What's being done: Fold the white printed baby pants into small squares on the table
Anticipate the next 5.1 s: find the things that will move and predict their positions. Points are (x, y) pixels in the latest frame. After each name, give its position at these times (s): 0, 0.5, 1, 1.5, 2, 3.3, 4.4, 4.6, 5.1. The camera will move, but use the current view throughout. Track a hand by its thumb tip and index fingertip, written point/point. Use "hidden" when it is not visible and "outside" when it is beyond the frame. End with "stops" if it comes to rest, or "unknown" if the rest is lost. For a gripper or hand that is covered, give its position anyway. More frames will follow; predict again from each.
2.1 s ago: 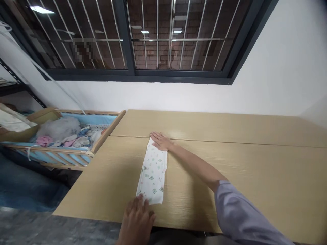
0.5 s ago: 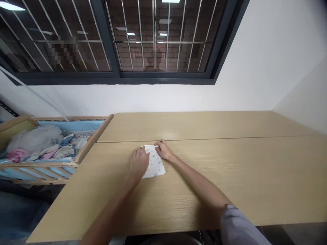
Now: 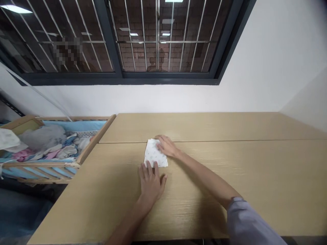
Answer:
left hand: (163, 175)/(155, 162) (161, 177)/(154, 165) (146, 168)/(149, 167) (149, 165)/(150, 167) (150, 145)/(150, 145) (152, 155)/(155, 149) (172, 176)/(164, 166) (171, 176)/(164, 165) (166, 170)/(161, 160)
right hand: (157, 145)/(154, 140) (154, 151)/(148, 146) (159, 165)/(157, 157) (167, 165)/(167, 167) (167, 146)/(166, 146) (166, 154)/(162, 144) (155, 167)/(147, 160) (157, 164)/(150, 158) (162, 145)/(160, 139)

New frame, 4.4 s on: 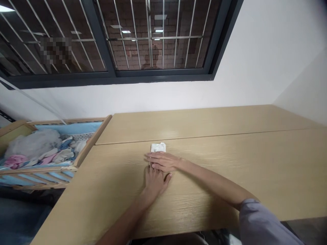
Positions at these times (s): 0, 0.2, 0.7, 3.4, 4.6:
white printed baby pants: (158, 153) (159, 153) (158, 155) (142, 218) (164, 169)
left hand: (171, 174)/(163, 165) (171, 174)/(163, 163) (165, 168)/(160, 158) (80, 187)/(81, 176) (207, 211)/(198, 209)
right hand: (153, 165)/(145, 159) (156, 162)/(148, 157) (160, 144)/(157, 137) (180, 187)/(181, 167) (175, 140)/(175, 138)

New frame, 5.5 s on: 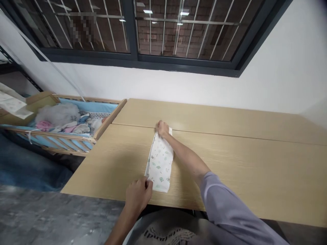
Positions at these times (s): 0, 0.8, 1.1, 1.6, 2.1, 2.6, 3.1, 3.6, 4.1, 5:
white printed baby pants: (160, 162) (161, 156) (160, 161) (162, 160) (166, 165) (165, 147) (165, 144) (164, 148) (165, 146) (164, 136)
left hand: (147, 182)/(148, 189) (160, 202)/(158, 189) (160, 202)/(160, 194) (150, 204)/(157, 193) (152, 194)/(161, 196) (161, 132)/(162, 132) (169, 168)/(164, 163) (167, 170)/(162, 160) (156, 161)/(158, 159) (158, 130)/(159, 128)
right hand: (159, 128)/(158, 126) (153, 179)/(145, 166) (160, 139)/(156, 132) (166, 183)/(159, 174) (176, 198)/(169, 192) (171, 134)/(170, 133) (158, 156)/(151, 147) (159, 143)/(154, 136) (169, 162)/(167, 154) (172, 130)/(172, 128)

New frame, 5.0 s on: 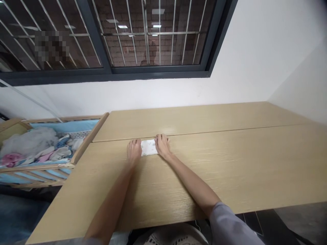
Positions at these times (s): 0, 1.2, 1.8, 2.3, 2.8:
white printed baby pants: (149, 147) (150, 143) (152, 154) stops
left hand: (142, 142)/(142, 139) (142, 149)/(144, 145) (147, 159)/(143, 158) (162, 175)/(154, 166) (158, 173)/(152, 163)
right hand: (156, 139)/(155, 137) (156, 145)/(153, 138) (151, 145)/(152, 139) (149, 167)/(141, 162) (153, 147)/(148, 140)

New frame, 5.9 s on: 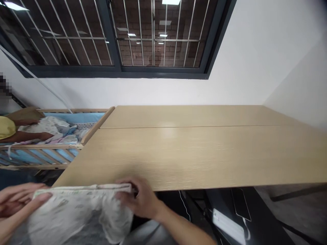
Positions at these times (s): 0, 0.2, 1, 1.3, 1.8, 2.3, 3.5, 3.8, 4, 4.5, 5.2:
white printed baby pants: (82, 212) (126, 177) (158, 155) (157, 155) (155, 155) (144, 160) (144, 161) (143, 160) (144, 155) (145, 155) (148, 144)
right hand: (116, 198)/(116, 186) (144, 161)/(146, 153) (167, 129)/(167, 128) (168, 128)/(169, 128) (165, 127)/(168, 125) (145, 128)/(145, 124) (144, 138)/(140, 133) (143, 139)/(139, 132) (145, 166)/(138, 163) (155, 173)/(148, 172) (152, 128)/(151, 126)

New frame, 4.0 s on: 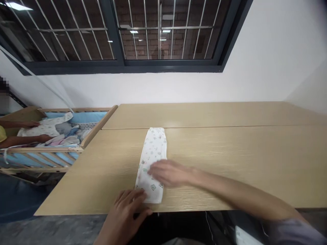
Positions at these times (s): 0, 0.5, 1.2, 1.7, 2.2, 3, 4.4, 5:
white printed baby pants: (153, 163) (155, 165) (156, 148) (156, 145) (156, 146) (159, 149) (161, 150) (164, 149)
left hand: (145, 208)/(148, 198) (143, 197)/(153, 195) (152, 135)/(151, 134) (161, 167)/(155, 161) (150, 161)/(150, 159) (150, 151)/(152, 153) (161, 162)/(159, 146) (159, 149)/(157, 152)
right hand: (154, 178)/(146, 173) (169, 191)/(160, 189) (159, 129)/(159, 126) (147, 150)/(142, 143) (154, 137)/(152, 131) (169, 149)/(168, 153) (167, 160)/(164, 142) (172, 143)/(173, 138)

